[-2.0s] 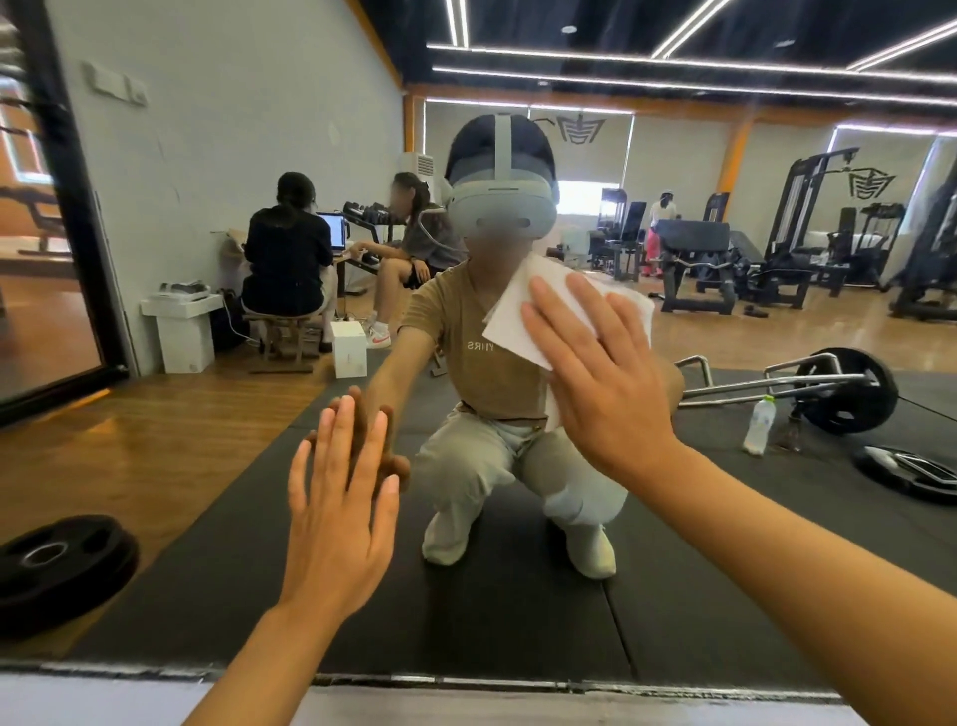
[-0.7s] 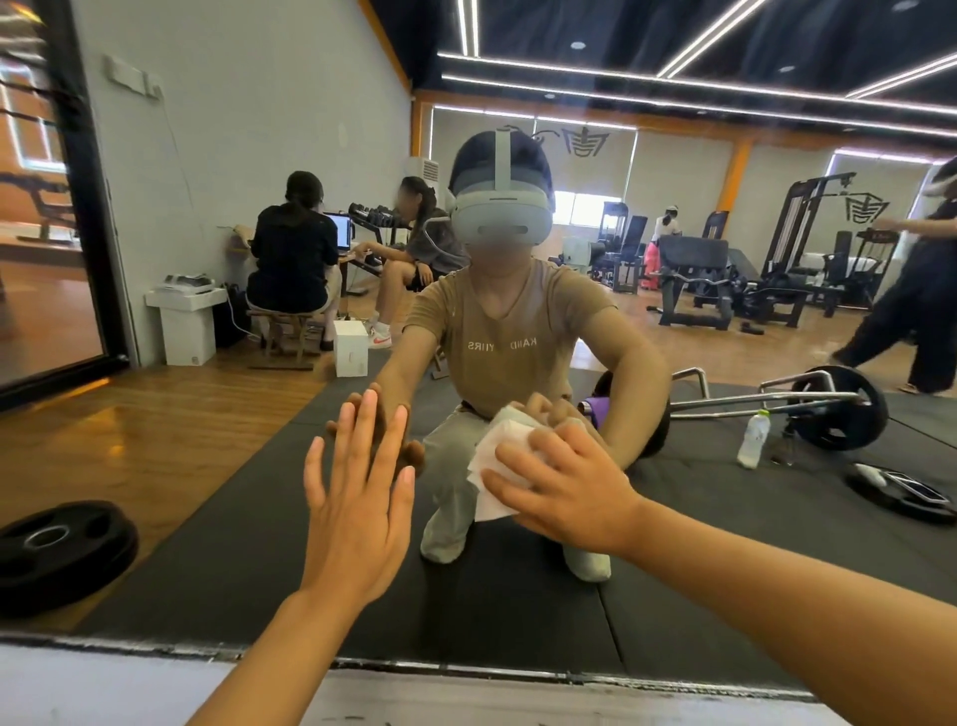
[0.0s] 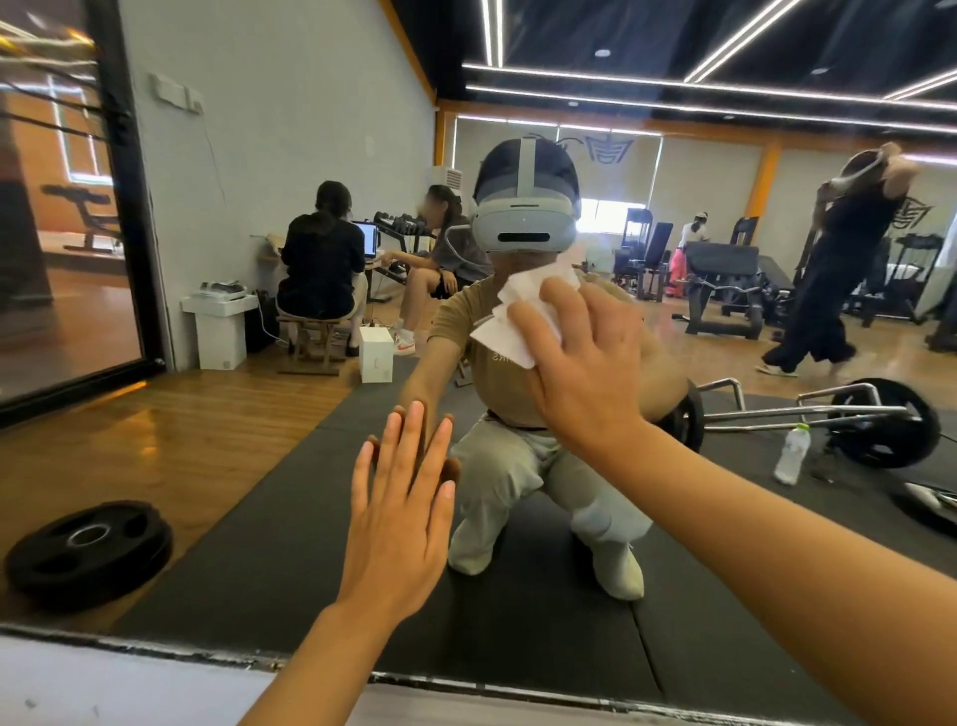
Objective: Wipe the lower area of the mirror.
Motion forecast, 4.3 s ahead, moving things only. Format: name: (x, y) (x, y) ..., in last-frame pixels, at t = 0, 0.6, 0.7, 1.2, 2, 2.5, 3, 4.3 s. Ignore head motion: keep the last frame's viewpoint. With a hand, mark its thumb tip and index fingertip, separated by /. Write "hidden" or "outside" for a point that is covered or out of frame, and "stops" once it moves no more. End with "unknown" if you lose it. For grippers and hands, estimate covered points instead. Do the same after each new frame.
white paper tissue: (531, 314) (523, 231) (527, 204) (499, 455) (515, 438) (486, 496) (516, 411) (733, 375)
left hand: (444, 477)/(439, 411) (421, 489)/(415, 421) (422, 487)/(411, 418) (414, 489)/(411, 422) (420, 491)/(415, 424) (421, 488)/(412, 422) (418, 500)/(408, 429) (580, 567)/(535, 510)
right hand: (514, 329)/(524, 292) (528, 258)/(518, 213) (521, 231)/(526, 177) (498, 475)/(467, 452) (504, 458)/(474, 423) (487, 502)/(457, 495) (535, 412)/(508, 382) (724, 398)/(743, 355)

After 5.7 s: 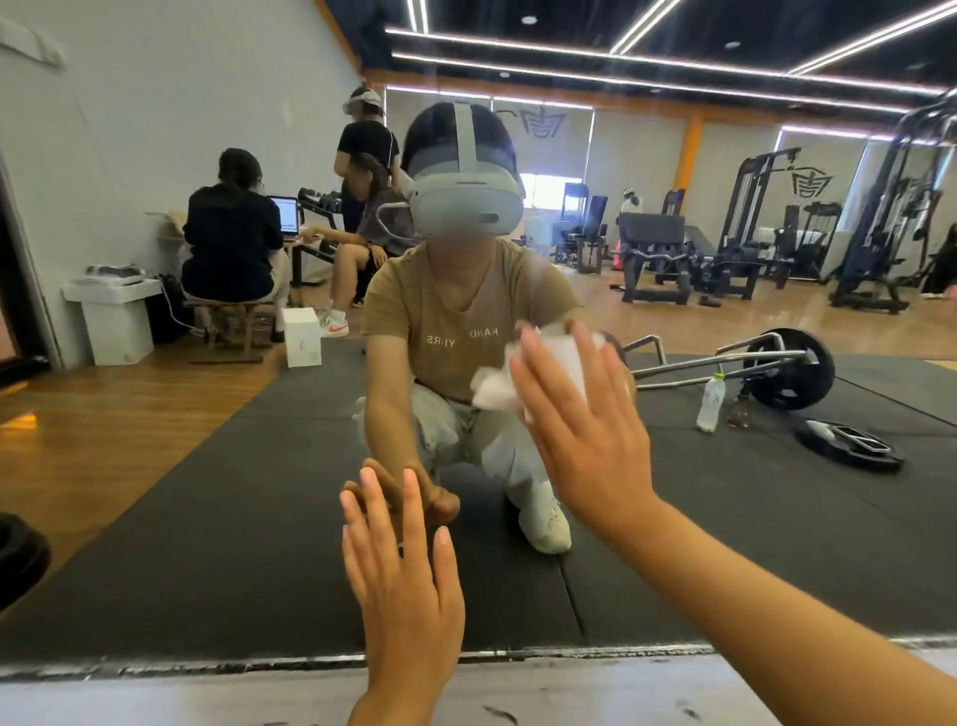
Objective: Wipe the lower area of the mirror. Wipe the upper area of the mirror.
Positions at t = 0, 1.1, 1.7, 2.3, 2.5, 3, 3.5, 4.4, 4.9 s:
white paper tissue: (541, 374) (555, 589) (630, 448) (626, 616) (633, 615) (754, 484) outside hidden hidden
left hand: (440, 531)/(402, 468) (433, 529)/(396, 466) (451, 527)/(396, 470) (457, 544)/(412, 477) (505, 568)/(478, 496) (661, 470)/(624, 425) outside unknown
right hand: (535, 393)/(528, 343) (560, 598)/(514, 579) (610, 466)/(623, 416) (649, 630)/(608, 590) (639, 644)/(609, 595) (781, 522)/(735, 451) outside unknown

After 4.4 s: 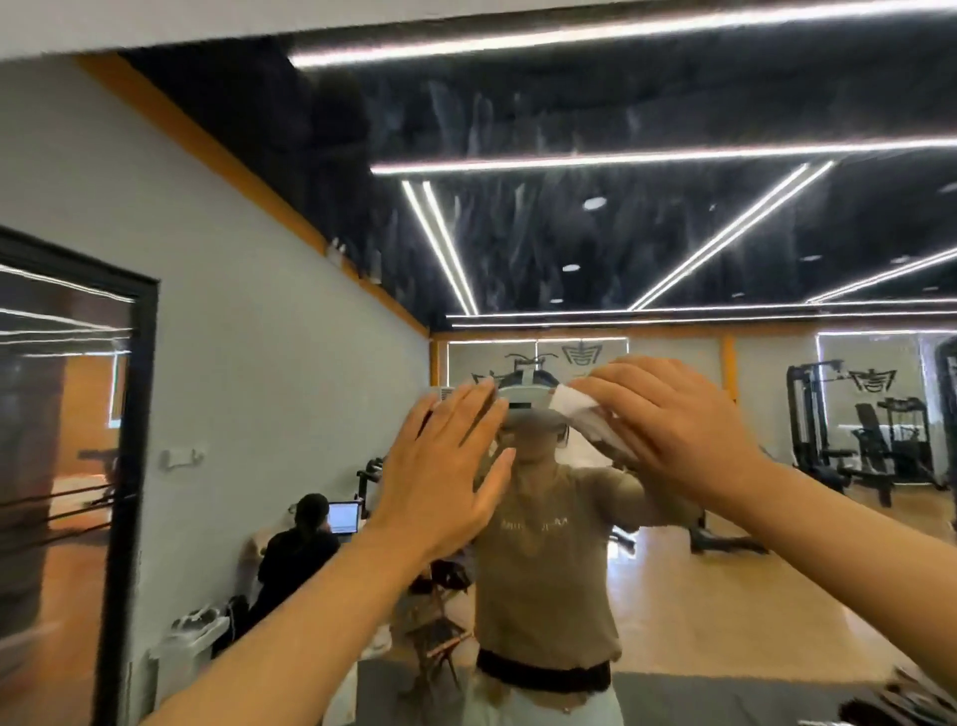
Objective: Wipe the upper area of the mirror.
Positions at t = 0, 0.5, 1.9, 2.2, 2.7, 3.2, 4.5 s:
white paper tissue: (583, 410) (504, 81) (462, 33) (411, 53) (675, 26) (513, 57) (651, 55)
left hand: (507, 447)/(497, 401) (440, 170)/(420, 125) (390, 137)/(364, 90) (389, 136)/(364, 87) (389, 140)/(368, 95) (440, 148)/(387, 105) (399, 164)/(367, 111)
right hand: (590, 417)/(579, 376) (505, 90)/(510, 61) (460, 33)/(468, 20) (420, 54)/(402, 26) (680, 21)/(682, 22) (522, 70)/(505, 31) (661, 62)/(673, 16)

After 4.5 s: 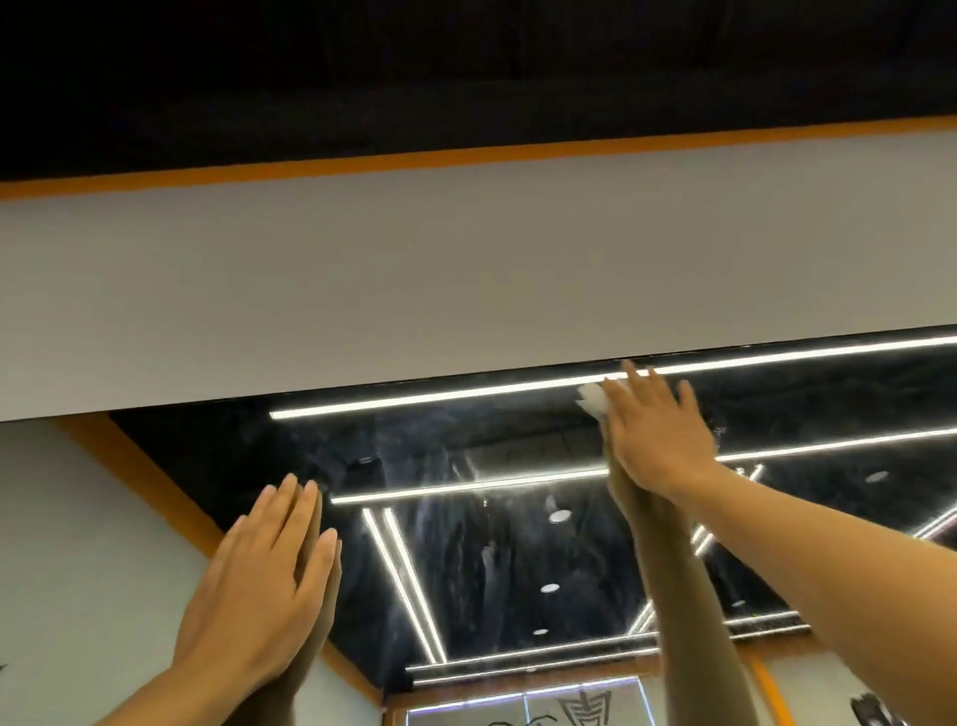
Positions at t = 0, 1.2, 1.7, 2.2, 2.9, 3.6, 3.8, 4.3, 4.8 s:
white paper tissue: (601, 398) (490, 397) (350, 438) (466, 438) (371, 456) (633, 416) (655, 416) (417, 480) (693, 411)
left hand: (326, 525)/(296, 465) (279, 548)/(268, 476) (231, 564)/(215, 493) (242, 566)/(232, 504) (253, 567)/(233, 501) (274, 577)/(292, 518) (291, 557)/(294, 518) (347, 563)/(322, 514) (352, 568)/(322, 526)
right hand: (614, 404)/(611, 370) (499, 408)/(493, 380) (328, 472)/(335, 428) (477, 462)/(462, 422) (358, 488)/(359, 463) (636, 432)/(627, 407) (650, 439)/(650, 406) (437, 511)/(406, 460) (698, 433)/(690, 413)

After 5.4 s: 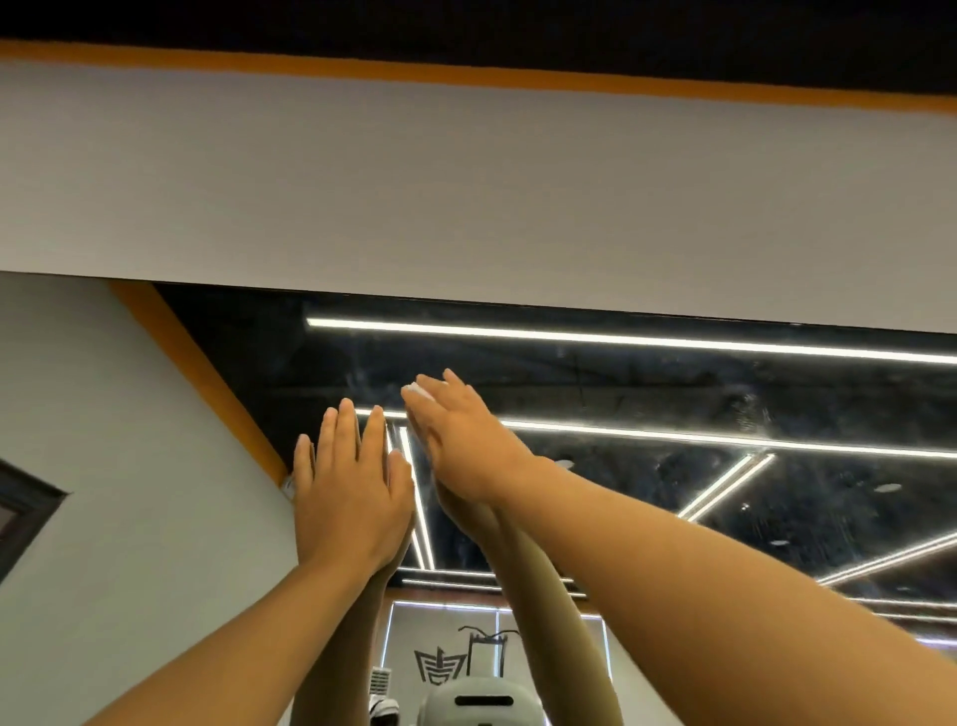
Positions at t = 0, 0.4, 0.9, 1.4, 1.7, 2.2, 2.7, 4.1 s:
white paper tissue: (422, 394) (692, 397) (589, 405) (471, 438) (696, 421) (633, 432) (389, 555) (406, 375)
left hand: (395, 446)/(373, 413) (394, 458)/(371, 424) (388, 498)/(367, 452) (362, 551)/(337, 480) (363, 550)/(339, 484) (359, 551)/(334, 484) (349, 557)/(336, 479) (281, 554)/(283, 484)
right hand: (425, 429)/(408, 376) (691, 416)/(693, 379) (574, 425)/(581, 384) (475, 470)/(462, 413) (695, 446)/(694, 407) (618, 461)/(614, 422) (385, 608)/(356, 555) (401, 390)/(405, 358)

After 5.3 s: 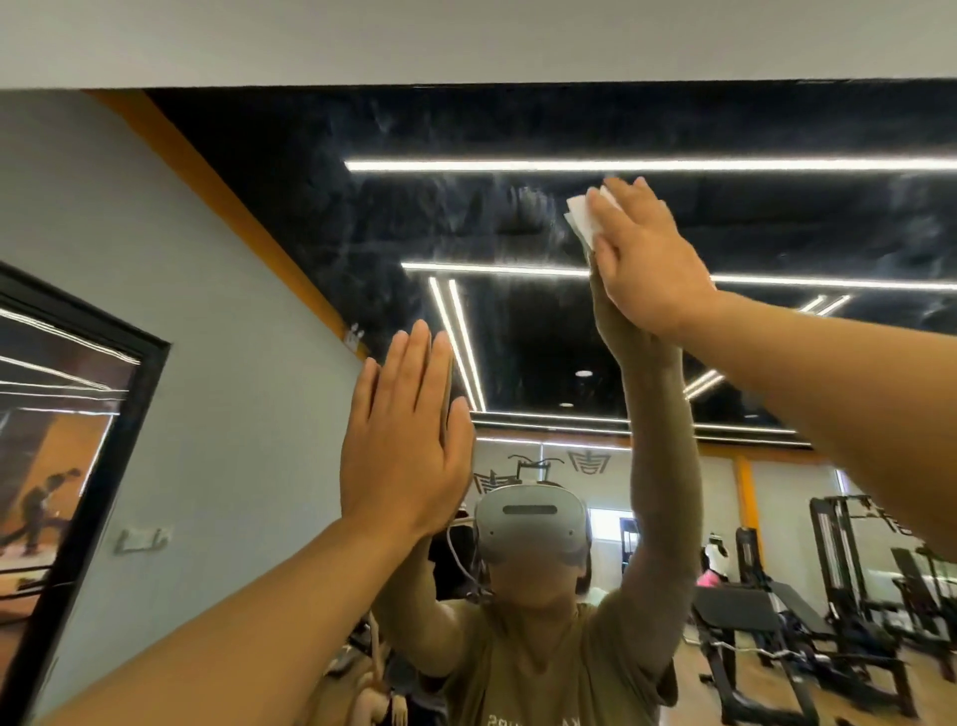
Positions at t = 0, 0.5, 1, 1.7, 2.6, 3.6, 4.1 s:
white paper tissue: (592, 216) (597, 455) (642, 362) (642, 445) (620, 259) (748, 236) (820, 522)
left hand: (460, 394)/(440, 334) (468, 397)/(434, 333) (593, 511)/(569, 432) (588, 515)/(573, 435) (598, 516)/(569, 440) (591, 521)/(574, 436) (629, 542)/(594, 456)
right hand: (600, 232)/(595, 186) (603, 516)/(561, 466) (674, 374)/(628, 347) (661, 504)/(607, 473) (641, 274)/(623, 228) (773, 246)/(763, 202) (849, 589)/(779, 520)

